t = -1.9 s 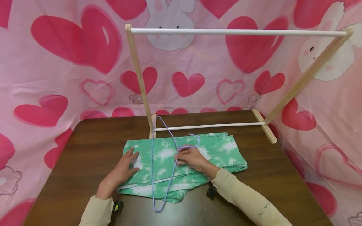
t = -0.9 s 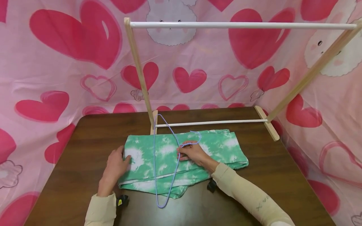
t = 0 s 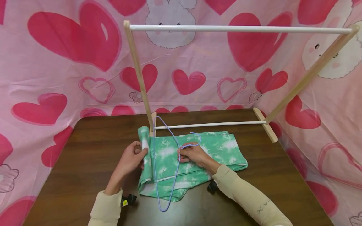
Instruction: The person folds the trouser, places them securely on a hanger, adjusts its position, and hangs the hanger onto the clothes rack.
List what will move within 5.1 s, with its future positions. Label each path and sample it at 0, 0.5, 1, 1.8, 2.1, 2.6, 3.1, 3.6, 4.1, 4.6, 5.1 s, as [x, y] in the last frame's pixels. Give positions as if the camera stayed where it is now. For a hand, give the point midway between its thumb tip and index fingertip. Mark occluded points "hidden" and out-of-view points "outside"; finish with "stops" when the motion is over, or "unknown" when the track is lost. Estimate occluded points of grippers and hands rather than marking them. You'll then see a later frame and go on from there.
green and white tie-dye trousers: [186, 168] [188, 167] [189, 168] [189, 169] [188, 170] [189, 173] [189, 173] [190, 173] [186, 174] [184, 171] [179, 164]
light purple wire hanger: [171, 156] [174, 156] [174, 157] [174, 156] [170, 156] [163, 158] [152, 160] [143, 161] [140, 161] [143, 160] [143, 158]
left hand: [145, 150] [167, 152] [170, 159] [171, 164] [170, 164] [157, 151] [152, 155] [141, 155] [138, 154] [140, 152] [139, 150]
right hand: [177, 153] [178, 152] [179, 152] [178, 151] [175, 151] [164, 152] [162, 152] [172, 149] [160, 156] [156, 150] [156, 139]

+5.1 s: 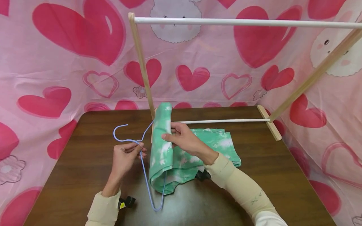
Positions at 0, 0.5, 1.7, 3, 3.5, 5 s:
green and white tie-dye trousers: [182, 160] [182, 161] [185, 143] [191, 151] stops
light purple wire hanger: [145, 153] [145, 153] [143, 149] [153, 152] [153, 151] [160, 151]
left hand: [142, 145] [142, 146] [136, 141] [148, 146] [148, 145] [159, 137]
right hand: [159, 135] [163, 141] [192, 123] [216, 139] [209, 140] [185, 155]

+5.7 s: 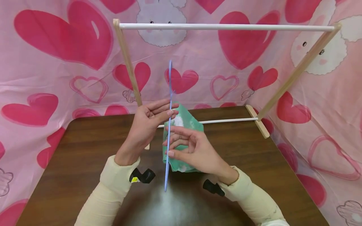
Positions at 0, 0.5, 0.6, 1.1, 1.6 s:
green and white tie-dye trousers: [186, 126] [183, 129] [182, 126] [179, 103] [174, 105]
light purple wire hanger: [169, 126] [189, 106] [192, 97] [186, 69] [180, 73]
left hand: [171, 106] [192, 81] [193, 74] [184, 41] [179, 52]
right hand: [165, 143] [182, 123] [185, 117] [184, 78] [179, 83]

